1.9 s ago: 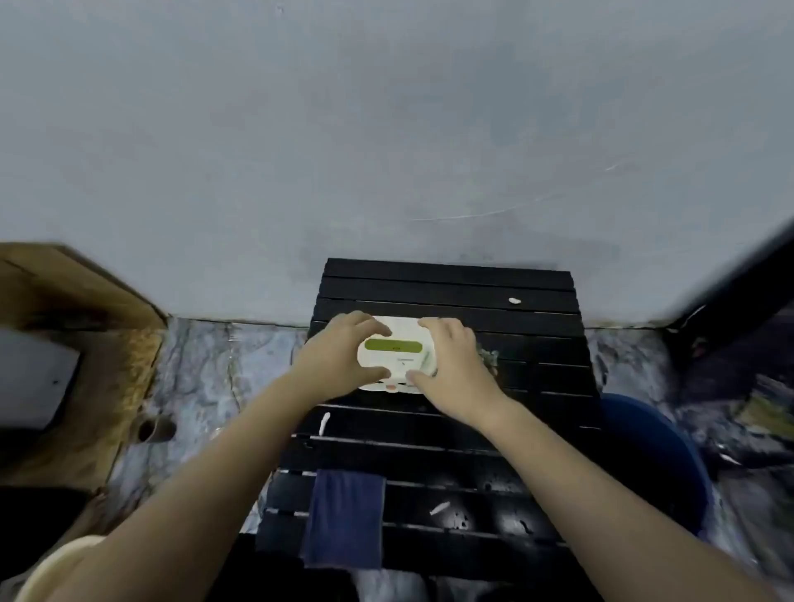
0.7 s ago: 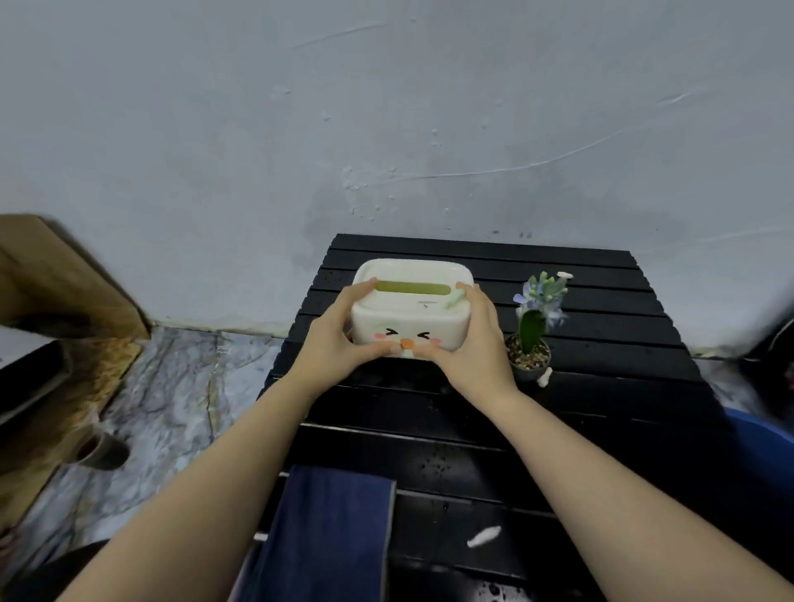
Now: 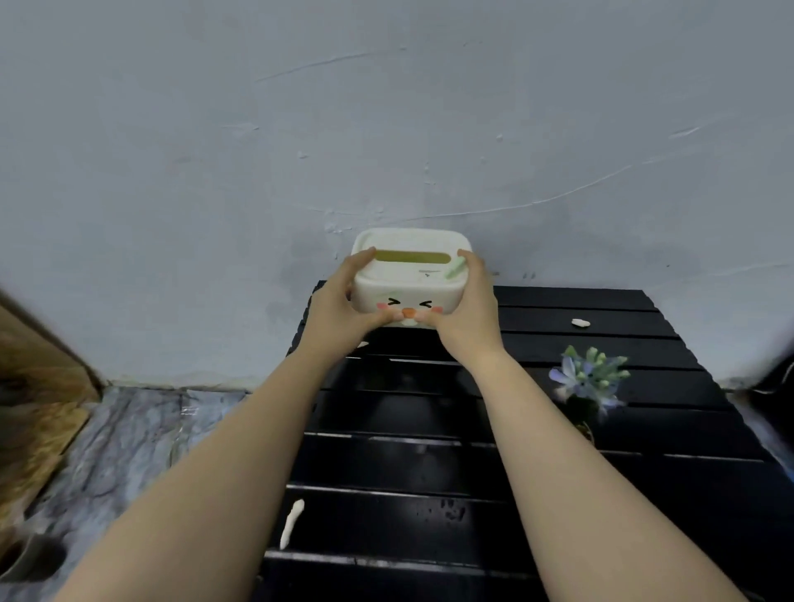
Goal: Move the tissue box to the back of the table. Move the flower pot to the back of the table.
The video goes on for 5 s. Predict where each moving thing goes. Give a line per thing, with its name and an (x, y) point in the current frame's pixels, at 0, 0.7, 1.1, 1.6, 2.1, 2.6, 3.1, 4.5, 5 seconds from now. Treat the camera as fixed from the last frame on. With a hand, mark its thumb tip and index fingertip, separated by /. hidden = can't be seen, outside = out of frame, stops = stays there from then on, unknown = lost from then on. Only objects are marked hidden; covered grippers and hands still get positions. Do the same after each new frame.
small gray pot with purple flower: (581, 425) (581, 425) (581, 425) (581, 425) (550, 435) (526, 329) (495, 305) (501, 309) (501, 309)
left hand: (407, 312)/(376, 251) (413, 310)/(360, 235) (395, 316)/(371, 280) (490, 480)/(494, 445) (487, 486)/(475, 443) (480, 410)/(476, 370) (461, 401)/(462, 370) outside outside/(389, 536)
right hand: (414, 310)/(458, 250) (416, 303)/(467, 234) (434, 349)/(461, 279) (559, 523)/(568, 468) (542, 467)/(536, 414) (508, 354)/(514, 311) (485, 325)/(484, 290) (467, 580)/(449, 512) (490, 561)/(460, 503)

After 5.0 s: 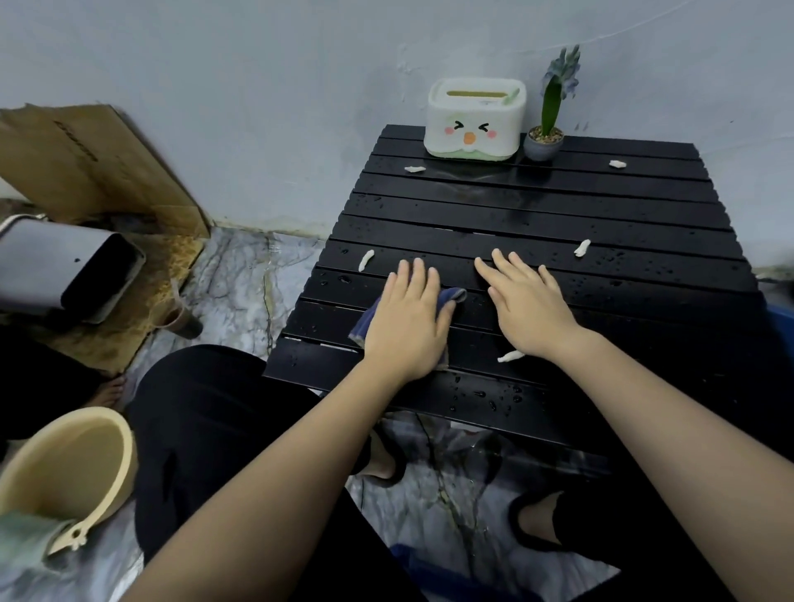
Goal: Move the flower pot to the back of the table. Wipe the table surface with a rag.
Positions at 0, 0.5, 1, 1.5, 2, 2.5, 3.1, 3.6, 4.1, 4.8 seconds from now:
blue rag: (403, 320) (389, 345) (301, 305) (396, 247) (389, 188) (370, 219) (482, 211) (369, 206) (509, 224) (425, 248)
left hand: (451, 297)/(430, 265) (397, 314)/(415, 330) (333, 278)/(301, 267) (447, 225)/(431, 233) (376, 141)/(390, 165) (376, 201)/(352, 173) (498, 207)/(478, 186) (385, 199)/(369, 187) (543, 216)/(539, 204) (438, 247)/(421, 220)
right hand: (495, 285)/(481, 257) (502, 284)/(485, 257) (496, 278)/(492, 250) (506, 278)/(503, 250) (517, 279)/(522, 251) (512, 276)/(517, 249) (518, 275)/(518, 246) (524, 278)/(525, 246) (546, 292)/(537, 259) (565, 304)/(557, 270)

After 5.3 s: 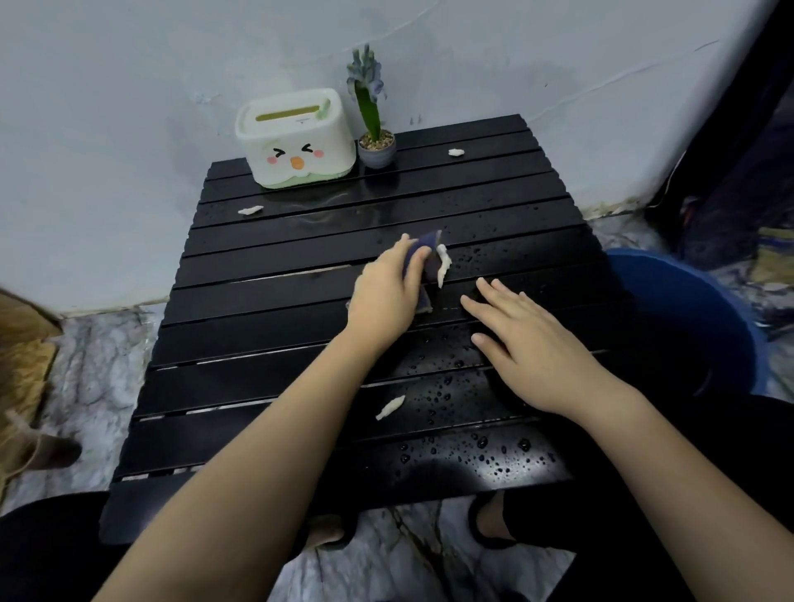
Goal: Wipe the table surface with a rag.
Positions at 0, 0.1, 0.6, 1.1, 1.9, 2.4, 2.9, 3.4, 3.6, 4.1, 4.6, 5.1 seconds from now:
blue rag: (418, 263) (384, 250) (391, 234) (379, 206) (546, 205) (385, 216) (510, 214) (305, 273) (385, 273) (404, 268) (346, 295) (340, 297)
long twisted white paper scrap: (442, 273) (504, 287) stops
short crumpled white paper scrap: (443, 253) (540, 255) stops
left hand: (424, 249)/(423, 248) (373, 222)/(383, 240) (398, 229)/(387, 213) (391, 168)/(396, 182) (551, 202)/(544, 177) (392, 223)/(379, 197) (512, 215)/(517, 205) (307, 285)/(295, 250) (385, 282)/(374, 250) (402, 272)/(391, 240) (352, 308)/(346, 277) (341, 300)/(341, 273)
right hand: (474, 331)/(464, 291) (475, 329)/(471, 287) (509, 310)/(506, 265) (515, 308)/(509, 266) (517, 306)/(512, 261) (529, 313)/(524, 268) (539, 322)/(536, 274) (538, 327)/(537, 278) (541, 329)/(540, 281) (546, 352)/(549, 301) (541, 349)/(548, 302) (547, 351)/(548, 303)

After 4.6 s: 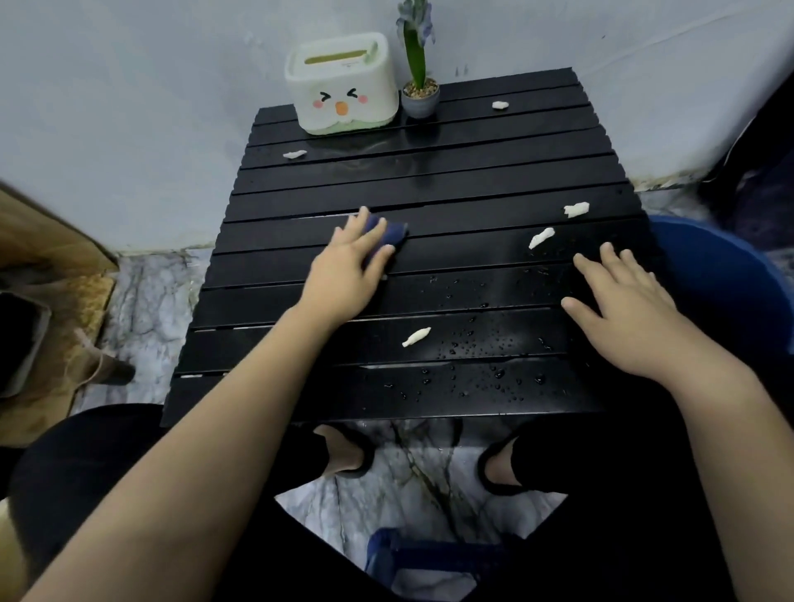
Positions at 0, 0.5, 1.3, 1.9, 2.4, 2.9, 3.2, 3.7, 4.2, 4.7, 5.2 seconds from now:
blue rag: (382, 236) (378, 232) (515, 291) (396, 354) (574, 327) (498, 332) (508, 377) (629, 357) (584, 365) (723, 337) (422, 253)
left hand: (387, 247)/(383, 219) (379, 233)/(381, 209) (510, 292)/(506, 259) (382, 375)/(406, 331) (559, 346)/(582, 314) (481, 343)/(508, 309) (487, 395)/(522, 364) (607, 365)/(641, 330) (565, 373)/(600, 347) (706, 340)/(739, 309) (424, 263)/(421, 230)
right hand: (566, 297)/(579, 254) (573, 298)/(579, 255) (582, 296)/(581, 254) (580, 297)/(582, 254) (624, 285)/(612, 252) (693, 320)/(678, 283) (713, 339)/(686, 290) (706, 353)/(709, 314) (685, 401)/(725, 348) (680, 396)/(734, 349) (681, 395)/(703, 349)

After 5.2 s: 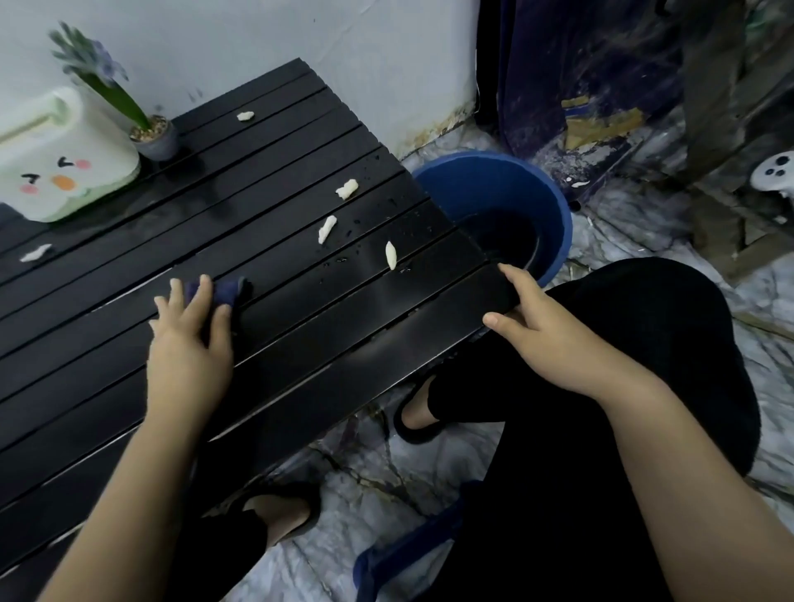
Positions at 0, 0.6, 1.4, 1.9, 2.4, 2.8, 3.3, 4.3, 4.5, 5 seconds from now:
blue rag: (217, 298) (444, 200) (358, 177) (344, 165) (401, 249) (456, 191) (383, 316) (461, 371) (378, 348) (243, 315)
long twisted white paper scrap: (326, 228) (326, 228) (373, 180) hidden hidden hidden hidden hidden hidden hidden
short crumpled white paper scrap: (347, 189) (347, 189) (381, 178) hidden hidden hidden hidden hidden hidden hidden
tapered white paper scrap: (391, 256) (391, 256) (391, 256) (391, 256) (434, 232) hidden hidden hidden hidden hidden
left hand: (222, 307)/(205, 276) (435, 195)/(439, 170) (353, 181)/(345, 159) (336, 155)/(333, 140) (395, 261)/(390, 225) (440, 185)/(441, 154) (369, 328)/(380, 288) (431, 387)/(442, 344) (355, 373)/(357, 332) (228, 332)/(221, 300)
right hand: (480, 313)/(486, 263) (480, 313)/(492, 258) (483, 312)/(488, 255) (483, 313)/(487, 253) (471, 300)/(482, 241) (469, 296)/(485, 238) (470, 298)/(480, 241) (440, 249)/(413, 224) (438, 249)/(413, 223) (337, 266)/(321, 234)

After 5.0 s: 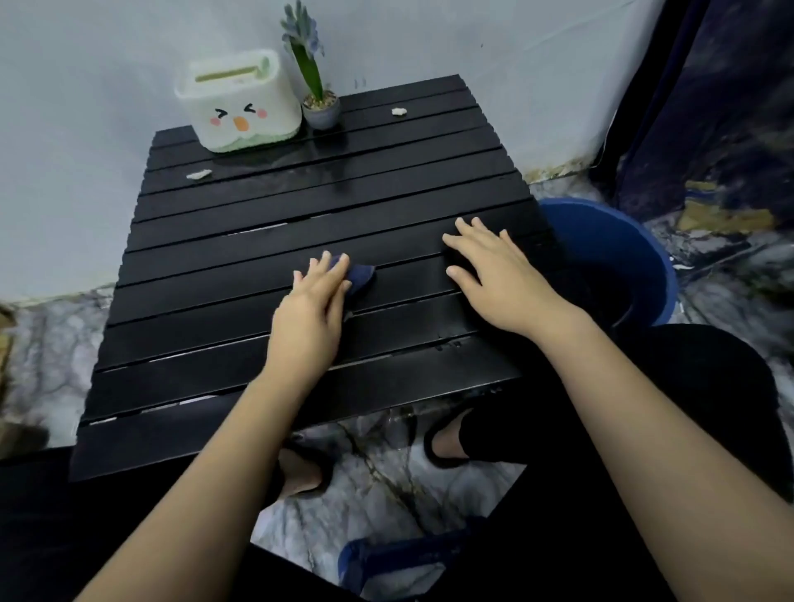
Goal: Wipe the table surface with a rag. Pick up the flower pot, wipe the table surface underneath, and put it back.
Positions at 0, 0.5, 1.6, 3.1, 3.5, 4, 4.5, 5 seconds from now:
small gray pot with purple flower: (321, 109) (321, 109) (321, 109) (321, 109) (321, 109) (321, 109) (323, 103) (390, 48)
blue rag: (352, 278) (466, 416) (483, 345) (311, 160) (314, 163) (309, 157) (313, 151) (342, 84)
left hand: (341, 287)/(342, 260) (432, 411)/(456, 375) (470, 355)/(483, 324) (250, 101)/(255, 133) (293, 154)/(286, 141) (335, 173)/(313, 134) (343, 160)/(319, 120) (345, 101)/(339, 72)
right hand: (453, 263)/(446, 231) (448, 241)/(427, 223) (469, 236)/(427, 225) (368, 158)/(361, 151) (364, 166)/(359, 159) (339, 129)/(333, 117) (306, 108)/(304, 91) (373, 53)/(372, 32)

